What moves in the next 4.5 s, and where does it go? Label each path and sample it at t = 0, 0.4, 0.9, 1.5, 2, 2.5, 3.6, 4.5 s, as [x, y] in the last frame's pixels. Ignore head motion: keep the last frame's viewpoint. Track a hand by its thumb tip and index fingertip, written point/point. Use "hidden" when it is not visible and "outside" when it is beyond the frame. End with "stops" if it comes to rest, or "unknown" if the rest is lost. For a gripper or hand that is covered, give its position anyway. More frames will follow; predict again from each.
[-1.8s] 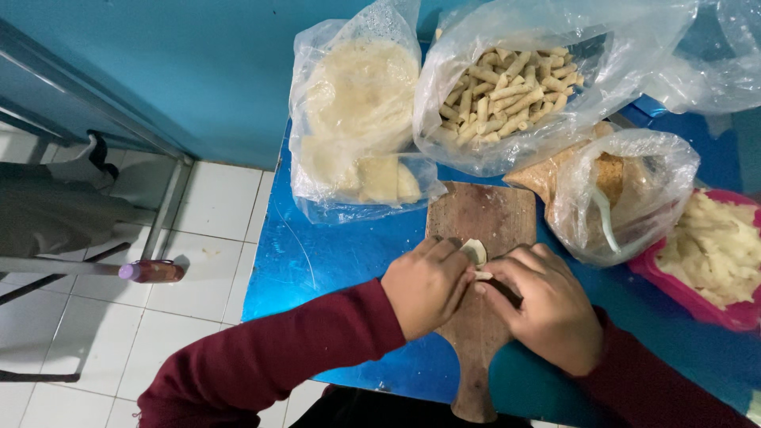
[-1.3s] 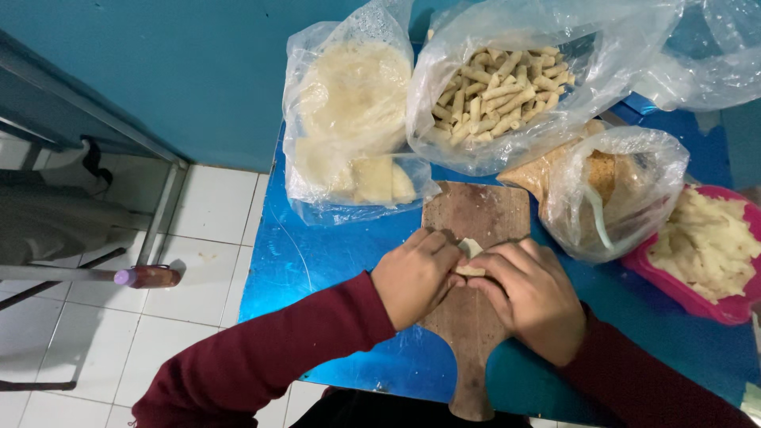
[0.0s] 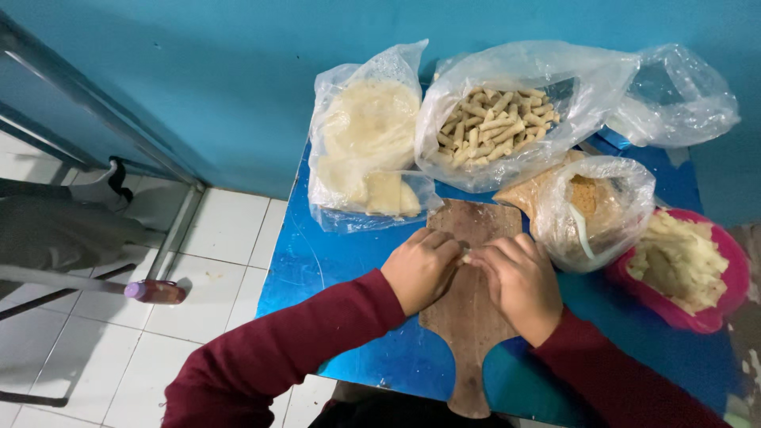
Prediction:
small rolled spring roll: [467, 257] [471, 233] [488, 165] hidden hidden hidden hidden hidden
thin stack of pastry wrappers: hidden hidden [405, 186] [403, 193] [471, 229] [469, 228] [466, 239] [446, 200]
pale triangular pastry wrapper: hidden hidden hidden hidden hidden hidden [484, 225] [468, 240]
left hand: [455, 265]/[457, 254] [429, 231]/[426, 225] [392, 196]/[398, 183] [416, 193]/[415, 190] [458, 223]/[474, 203] [457, 248]/[458, 194] [458, 255]/[449, 183] [434, 219]/[419, 169]
right hand: [477, 263]/[473, 256] [477, 249]/[478, 230] [491, 177]/[493, 162] [482, 202]/[459, 212] [482, 217]/[479, 206] [475, 246]/[476, 236] [500, 221]/[491, 221] [467, 261]/[474, 238]

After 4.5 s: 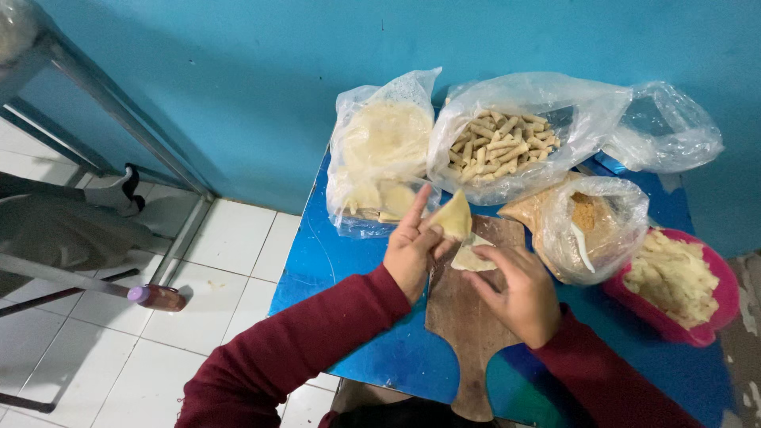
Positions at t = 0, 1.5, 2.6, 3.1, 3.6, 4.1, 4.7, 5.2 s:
thin stack of pastry wrappers: [451, 218] [473, 249] [444, 227] [442, 224] [452, 230] [450, 231] [473, 250] [459, 249]
pale triangular pastry wrapper: hidden hidden [538, 231] [478, 255] [477, 266] [475, 264] [474, 277] [474, 277]
left hand: [439, 234]/[426, 187] [462, 260]/[443, 208] [420, 223]/[427, 218] [432, 227]/[429, 209] [441, 233]/[439, 219] [446, 239]/[439, 236] [467, 262]/[468, 259] [430, 238]/[442, 241]
right hand: [470, 276]/[478, 253] [480, 265]/[475, 256] [573, 225]/[557, 222] [480, 281]/[476, 269] [499, 259]/[502, 248] [501, 251]/[508, 252] [480, 268]/[481, 263] [537, 238]/[531, 229]

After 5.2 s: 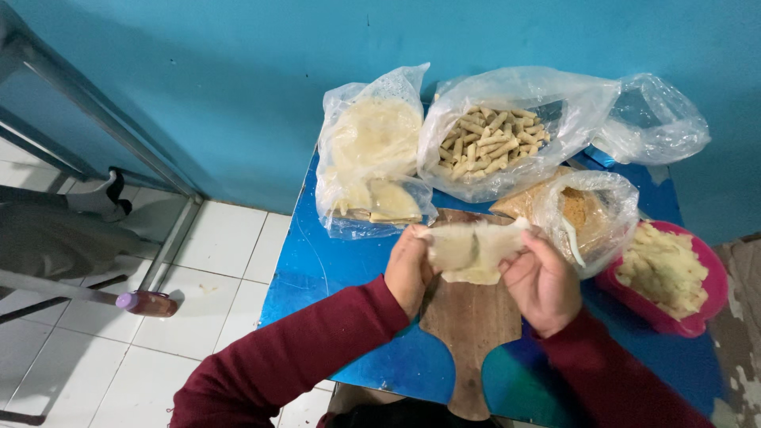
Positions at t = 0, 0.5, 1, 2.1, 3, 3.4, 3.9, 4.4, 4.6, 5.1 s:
thin stack of pastry wrappers: [452, 246] [423, 223] [445, 237] [478, 287] [476, 298] stops
pale triangular pastry wrapper: [502, 241] [472, 259] [475, 272] hidden hidden hidden hidden hidden hidden hidden
thin stack of pastry wrappers: hidden hidden hidden hidden hidden [384, 205] [440, 258] [474, 266] [473, 259] [465, 264]
left hand: [423, 235]/[435, 238] [430, 230]/[421, 221] [434, 233]/[446, 229] [459, 289]/[446, 291] [373, 209]/[368, 212] [370, 199]/[364, 197] [426, 260]/[424, 249] [460, 268]/[469, 239] [458, 280]/[464, 224] [455, 286]/[456, 224]
right hand: [529, 233]/[523, 223] [474, 286]/[475, 280] [467, 298]/[480, 275] [482, 281]/[495, 268] [474, 271]/[493, 260] [471, 273]/[489, 262] [454, 324]/[473, 280] [492, 266]/[513, 246] [474, 286]/[483, 267] [480, 278]/[483, 271]

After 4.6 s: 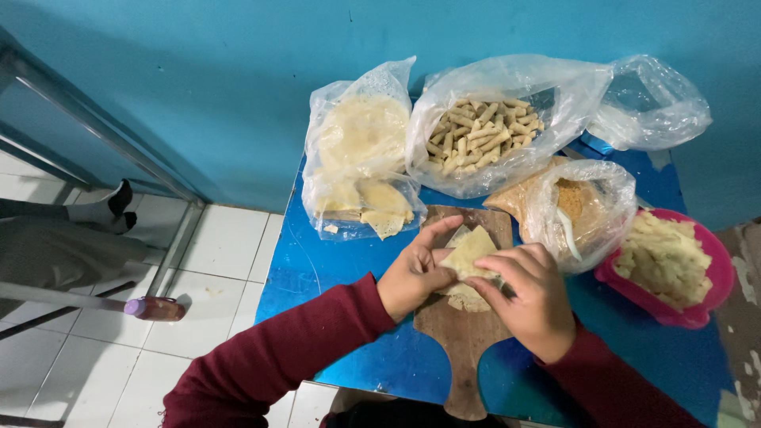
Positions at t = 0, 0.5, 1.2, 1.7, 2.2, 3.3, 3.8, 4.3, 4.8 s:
thin stack of pastry wrappers: [471, 254] [464, 259] [437, 227] [451, 240] [457, 243] [477, 270] [429, 239] [436, 244] [453, 311]
pale triangular pastry wrapper: hidden hidden [472, 273] [476, 280] [476, 284] [481, 301] [481, 301] hidden hidden
pale triangular pastry wrapper: hidden hidden hidden hidden hidden [490, 270] [538, 264] [477, 286] [477, 295]
left hand: [456, 276]/[461, 219] [454, 282]/[453, 219] [424, 245]/[431, 212] [439, 255]/[446, 222] [442, 259]/[450, 225] [466, 286]/[468, 252] [423, 245]/[426, 229] [428, 250]/[436, 232] [444, 314]/[447, 307]
right hand: [472, 282]/[480, 263] [479, 273]/[482, 266] [480, 298]/[484, 296] [473, 314]/[476, 309] [465, 318]/[474, 313] [499, 277]/[493, 278] [549, 266]/[551, 260] [478, 320]/[477, 307] [461, 336]/[475, 313]

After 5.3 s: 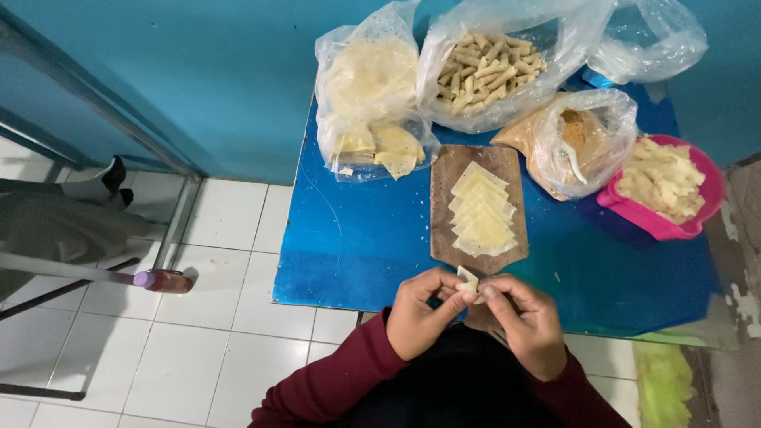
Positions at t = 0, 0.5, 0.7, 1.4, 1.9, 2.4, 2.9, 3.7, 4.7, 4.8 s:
pink bowl of pale paste: [661, 185] [661, 185] [661, 185] [661, 185] [661, 185] [661, 185] [661, 185] [644, 182] [637, 201] [634, 210]
thin stack of pastry wrappers: [468, 284] [481, 285] [478, 281] [423, 276] [427, 274] [474, 280] [484, 264] stops
pale triangular pastry wrapper: hidden hidden [503, 271] [483, 241] [481, 242] [480, 246] hidden hidden hidden hidden
left hand: [469, 296]/[465, 292] [461, 300]/[457, 299] [440, 279]/[445, 284] [413, 270]/[409, 271] [414, 268]/[409, 268] [458, 289]/[449, 284] [465, 270]/[448, 274] [449, 277]/[433, 258] [452, 273]/[441, 264] [463, 283]/[456, 274]
right hand: [487, 293]/[478, 290] [507, 275]/[494, 273] [528, 272]/[504, 262] [480, 262]/[483, 254] [469, 262]/[474, 250] [485, 297]/[493, 268] [484, 261]/[496, 227] [609, 222]/[625, 188] [586, 242]/[623, 237] [589, 258]/[625, 238]

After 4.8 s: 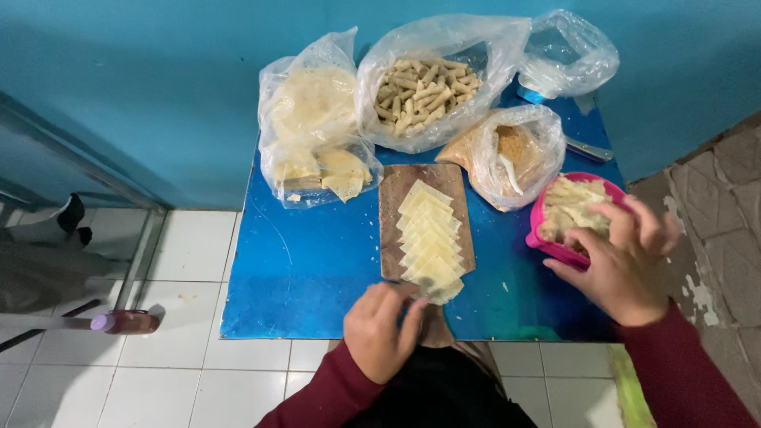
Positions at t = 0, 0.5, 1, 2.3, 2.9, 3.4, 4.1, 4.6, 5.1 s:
left hand: [423, 300]/[414, 292] [552, 259]/[554, 246] [536, 244]/[532, 240] [544, 242]/[539, 240] [544, 241]/[540, 235] [547, 238]/[544, 234] [548, 238]/[545, 235] [549, 240]/[546, 237] [522, 237]/[525, 230]
right hand: [549, 263]/[579, 241] [559, 256]/[566, 214] [567, 259]/[579, 222] [581, 275]/[597, 236] [555, 270]/[576, 224] [571, 266]/[584, 238] [577, 267]/[584, 252] [572, 266]/[599, 257] [577, 282]/[599, 259]

